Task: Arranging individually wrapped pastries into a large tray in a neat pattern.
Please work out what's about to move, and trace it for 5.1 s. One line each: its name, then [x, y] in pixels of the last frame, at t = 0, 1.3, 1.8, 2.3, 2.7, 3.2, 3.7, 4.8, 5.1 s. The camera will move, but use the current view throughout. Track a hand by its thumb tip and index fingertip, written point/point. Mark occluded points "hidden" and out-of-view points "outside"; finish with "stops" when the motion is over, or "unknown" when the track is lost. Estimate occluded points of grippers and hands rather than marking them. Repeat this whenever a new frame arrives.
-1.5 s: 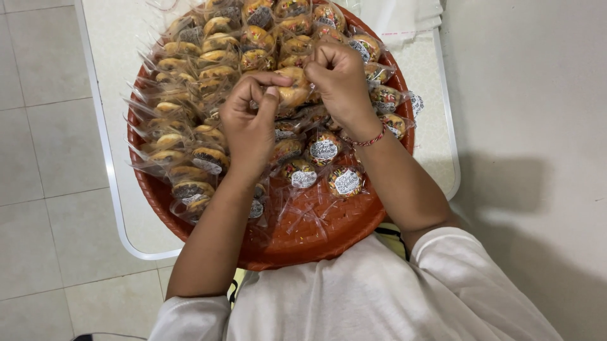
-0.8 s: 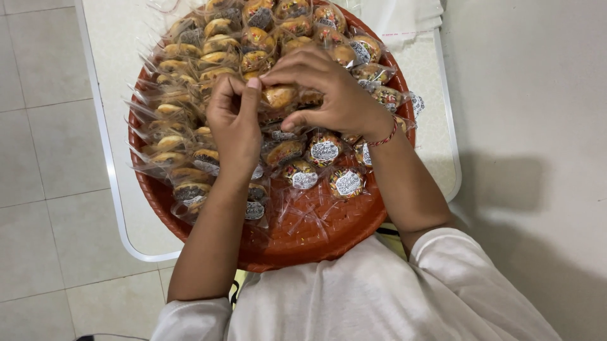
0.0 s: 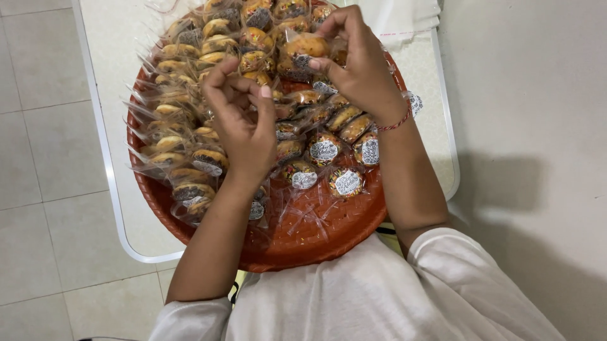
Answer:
wrapped golden sprinkle pastry: [304, 52] [295, 82] stops
left hand: [262, 87]/[234, 64] [245, 90]/[220, 71] [212, 104]/[188, 92] [214, 103]/[189, 92] [216, 104]/[192, 91] [219, 99]/[192, 88] [227, 100]/[204, 86] [339, 189]/[333, 142] [312, 185]/[315, 173]
right hand: [306, 60]/[325, 33] [294, 92]/[290, 81] [298, 159]/[294, 162] [270, 159]/[279, 154] [276, 154]/[285, 156] [290, 150]/[279, 147] [300, 190]/[294, 170] [320, 193]/[312, 184] [322, 190]/[305, 185]

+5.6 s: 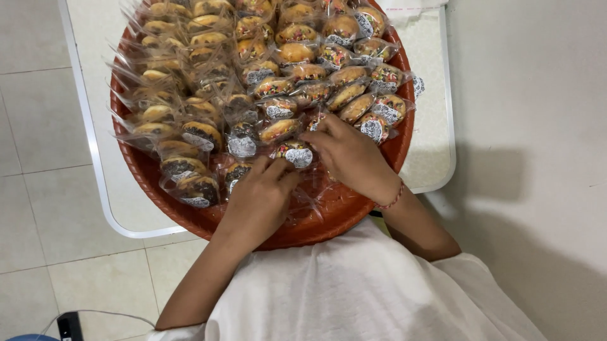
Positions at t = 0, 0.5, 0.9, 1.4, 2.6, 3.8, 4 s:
wrapped pastry with pink and green sprinkles: [298, 35] [298, 35] [298, 35] [298, 35] [298, 35] [286, 58] [282, 64]
left hand: [286, 193]/[295, 185] [292, 166]/[298, 145] [299, 167]/[299, 149] [288, 165]/[285, 166] [285, 52]/[285, 49] [263, 35]/[264, 20] [251, 31]/[258, 30]
right hand: [321, 147]/[305, 141] [315, 143]/[304, 139] [305, 161]/[305, 151] [310, 162]/[310, 160] [329, 17]/outside [317, 32]/[318, 32] [313, 36]/[318, 37]

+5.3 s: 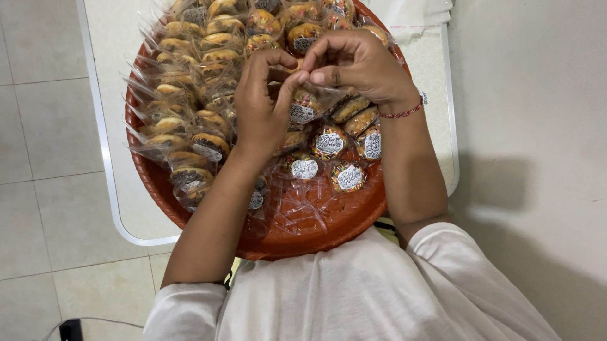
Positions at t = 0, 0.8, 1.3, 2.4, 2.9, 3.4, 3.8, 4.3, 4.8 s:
wrapped pastry with pink and green sprinkles: [303, 103] [310, 103] [264, 79] [258, 76] [279, 86] [298, 67] [297, 68] [292, 71] [298, 68]
left hand: [302, 72]/[291, 63] [292, 73]/[298, 71] [225, 49]/[226, 52] [216, 51]/[216, 51] [247, 57]/[247, 56] [265, 61]/[254, 49] [259, 57]/[260, 60] [251, 57]/[248, 57] [259, 65]/[268, 53]
right hand: [308, 78]/[304, 70] [312, 55]/[317, 61] outside/[387, 1] [313, 97]/[292, 107] [293, 76]/[296, 66] [317, 40]/[319, 41] [317, 37]/[319, 38] [309, 38]/[332, 25] [321, 35]/[309, 41]

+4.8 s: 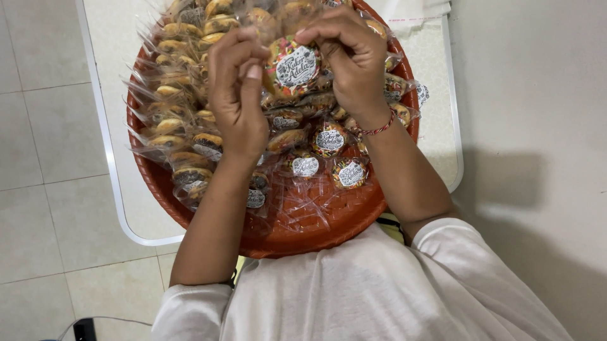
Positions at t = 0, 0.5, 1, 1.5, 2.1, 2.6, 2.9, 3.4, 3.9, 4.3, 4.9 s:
wrapped pastry with pink and green sprinkles: [293, 66] [295, 60] [286, 46] [284, 49] [297, 65] [306, 43] [311, 31] [311, 35] [306, 34] [302, 47] [302, 47]
wrapped orange-gold sprinkle pastry: [303, 32] [303, 32] [303, 32] [303, 32] [303, 32] [303, 32] [303, 32] [303, 32] [303, 32] [303, 32] [308, 15]
left hand: [254, 64]/[263, 52] [278, 65]/[266, 33] [273, 58]/[253, 25] [271, 62]/[258, 42] [281, 72]/[267, 65] [323, 104]/[307, 61] [329, 112]/[307, 66] [329, 107]/[307, 70] [327, 106]/[307, 70] [327, 104]/[309, 73] [314, 76]/[303, 57]
right hand: [315, 32]/[303, 38] [317, 30]/[299, 25] [288, 54]/[297, 4] [285, 68]/[291, 23] [300, 69]/[303, 46] [337, 7]/outside [326, 28]/[329, 5] [325, 39]/[327, 19] [309, 39]/[319, 30] [326, 21]/[326, 21] [330, 6]/[329, 8]

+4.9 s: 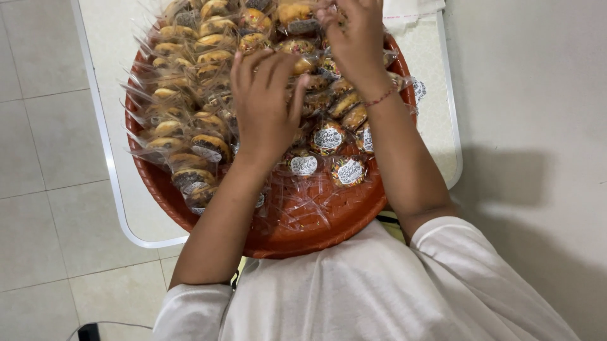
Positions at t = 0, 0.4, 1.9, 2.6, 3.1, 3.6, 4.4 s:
wrapped orange-gold sprinkle pastry: [298, 17] [284, 72] [298, 105] [219, 83] [231, 83] [247, 78] [282, 80]
left hand: [307, 77]/[295, 58] [252, 60]/[259, 47] [290, 81]/[289, 79] [175, 65]/[194, 55] [188, 63]/[208, 56] [213, 59]/[223, 50] [256, 63]/[238, 43]
right hand: [321, 8]/[320, 10] [299, 47]/[301, 46] [291, 74]/[297, 75] [303, 59]/[305, 65] [273, 105]/[271, 106] [290, 60]/[279, 62] [298, 56]/[311, 57]

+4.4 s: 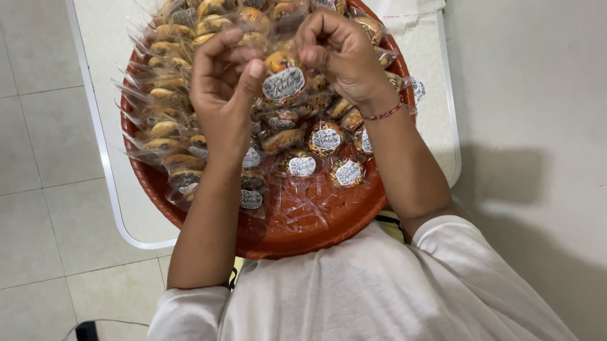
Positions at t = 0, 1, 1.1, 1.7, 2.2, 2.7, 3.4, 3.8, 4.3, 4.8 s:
wrapped orange-gold sprinkle pastry: [282, 77] [279, 74] [281, 75] [273, 81] [277, 83] [281, 73] [275, 61] [278, 67] [283, 73] [303, 14]
left hand: [256, 60]/[237, 39] [253, 62]/[216, 45] [244, 59]/[225, 38] [244, 57]/[250, 59] [245, 65]/[224, 67] [278, 74]/[261, 39] [275, 70]/[244, 32] [278, 78]/[263, 52] [289, 87]/[271, 66] [273, 71]/[262, 55]
right hand: [298, 53]/[312, 54] [298, 47]/[291, 53] [300, 47]/[294, 53] [300, 50]/[276, 50] [300, 49]/[282, 45] [304, 46]/[286, 33] [281, 78]/[282, 23] [286, 74]/[283, 43] [293, 80]/[288, 56] [318, 20]/outside

